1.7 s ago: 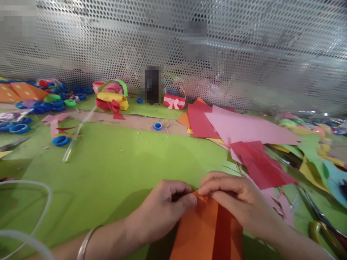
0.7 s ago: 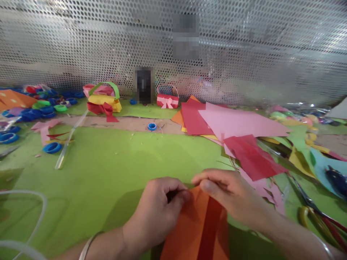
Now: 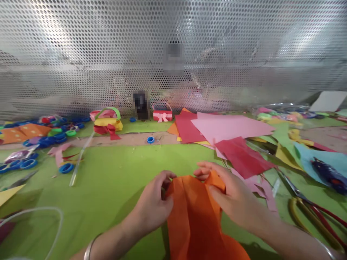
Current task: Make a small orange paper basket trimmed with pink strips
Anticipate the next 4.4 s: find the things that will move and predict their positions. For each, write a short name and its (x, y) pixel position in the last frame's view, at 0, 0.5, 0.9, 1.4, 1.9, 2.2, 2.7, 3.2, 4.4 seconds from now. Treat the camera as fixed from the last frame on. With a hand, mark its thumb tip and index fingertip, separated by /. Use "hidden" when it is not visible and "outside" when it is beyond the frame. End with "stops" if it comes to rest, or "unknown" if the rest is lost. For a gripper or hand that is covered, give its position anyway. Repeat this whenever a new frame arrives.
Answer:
folded orange paper: (198, 220) (206, 229) (199, 221) (189, 211) (191, 209) (195, 210) (193, 211) (194, 214) (197, 209)
left hand: (175, 198)/(177, 181) (200, 188)/(200, 188) (188, 174)/(194, 178) (190, 184)/(193, 179) (188, 181)/(193, 180) (189, 183)/(192, 180) (187, 181)/(193, 177) (195, 180)/(196, 184) (180, 154)/(189, 174)
right hand: (208, 185)/(196, 167) (205, 183)/(200, 169) (199, 190)/(198, 199) (195, 188)/(199, 188) (196, 182)/(195, 186) (199, 175)/(196, 179) (195, 182)/(199, 189) (197, 185)/(206, 192) (200, 177)/(207, 184)

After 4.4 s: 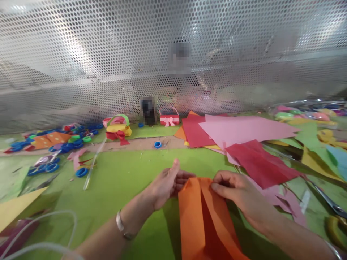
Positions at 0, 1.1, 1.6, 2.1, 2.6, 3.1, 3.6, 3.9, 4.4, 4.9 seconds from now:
folded orange paper: (206, 220) (211, 238) (211, 259) outside outside outside outside outside (197, 250) (198, 239)
left hand: (187, 160)/(197, 180) (186, 191)/(186, 203) (190, 207)/(187, 197) (192, 222)/(197, 204) (198, 226)/(203, 218) (199, 223)/(202, 223) (195, 213)/(202, 217) (198, 219)/(197, 208) (193, 197)/(170, 172) (173, 207)/(175, 189)
right hand: (209, 185)/(217, 192) (215, 211)/(205, 171) (212, 211)/(207, 212) unknown

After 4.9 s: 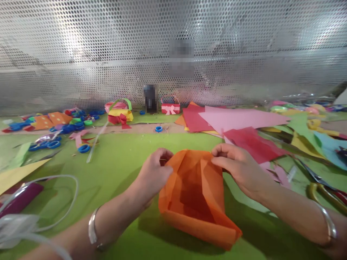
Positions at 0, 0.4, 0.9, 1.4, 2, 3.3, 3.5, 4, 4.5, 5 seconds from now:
folded orange paper: (194, 196) (193, 208) (203, 207) (204, 208) (202, 210) (222, 227) (224, 225) (216, 217) (218, 209) (222, 207)
left hand: (172, 172)/(175, 159) (181, 161)/(173, 168) (181, 172)/(183, 163) (187, 167)/(181, 160) (196, 161)/(192, 171) (200, 191)/(195, 182) (203, 186)/(195, 183) (200, 188)/(197, 187) (205, 197)/(196, 173) (207, 203)/(205, 199)
right hand: (210, 160)/(214, 159) (203, 167)/(204, 167) (209, 165)/(212, 166) (208, 165)/(211, 166) (206, 164)/(209, 165) (200, 190)/(203, 193) (198, 181)/(205, 191) (202, 185)/(198, 186) (216, 180)/(203, 178) (210, 192)/(208, 194)

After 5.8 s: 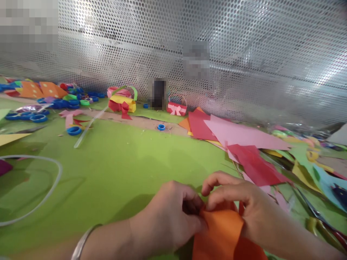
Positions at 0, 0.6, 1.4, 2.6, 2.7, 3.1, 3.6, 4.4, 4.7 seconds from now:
folded orange paper: (223, 235) (230, 238) (224, 242) (212, 243) (211, 244) (214, 247) (219, 249) (225, 259) (216, 241)
left hand: (205, 229)/(206, 225) (210, 217)/(208, 221) (203, 214)/(204, 220) (199, 190)/(192, 209) (201, 190)/(191, 209) (201, 189)/(189, 208) (204, 198)/(199, 215) (204, 205)/(199, 218) (198, 184)/(196, 194)
right hand: (212, 214)/(211, 220) (222, 205)/(209, 195) (211, 204)/(219, 213) (224, 205)/(202, 193) (224, 209)/(200, 192) (222, 206)/(213, 199) (227, 204)/(212, 201) (208, 200)/(209, 206) (247, 153)/(222, 159)

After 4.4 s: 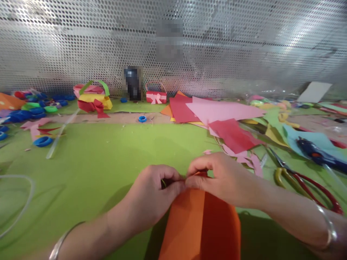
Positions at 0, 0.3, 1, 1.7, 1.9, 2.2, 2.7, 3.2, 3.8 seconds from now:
folded orange paper: (202, 222) (193, 210) (184, 192) (185, 195) (185, 194) (185, 198) (185, 195) (183, 193) (183, 183)
left hand: (183, 183)/(180, 195) (176, 166)/(176, 176) (161, 166)/(165, 165) (172, 187)/(174, 177) (172, 188)/(174, 177) (173, 176)/(171, 178) (168, 202)/(164, 194) (166, 203)/(169, 202) (189, 204)/(187, 191)
right hand: (186, 179)/(188, 184) (210, 128)/(194, 139) (188, 157)/(188, 156) (190, 171)/(189, 173) (190, 177)/(188, 172) (189, 177)/(186, 169) (190, 186)/(195, 179) (196, 196)/(188, 204) (199, 178)/(190, 184)

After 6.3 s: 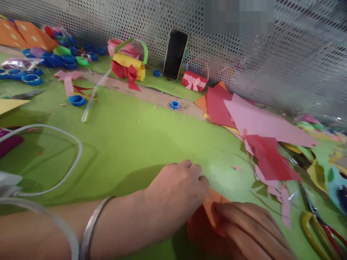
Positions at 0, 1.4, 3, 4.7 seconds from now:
folded orange paper: (210, 217) (218, 193) (235, 165) (208, 181)
left hand: (189, 186)/(193, 191) (206, 174)/(204, 174) (241, 186)/(218, 164) (202, 210)/(204, 175)
right hand: (233, 227)/(222, 226) (222, 172)/(216, 173) (241, 184)/(234, 174) unknown

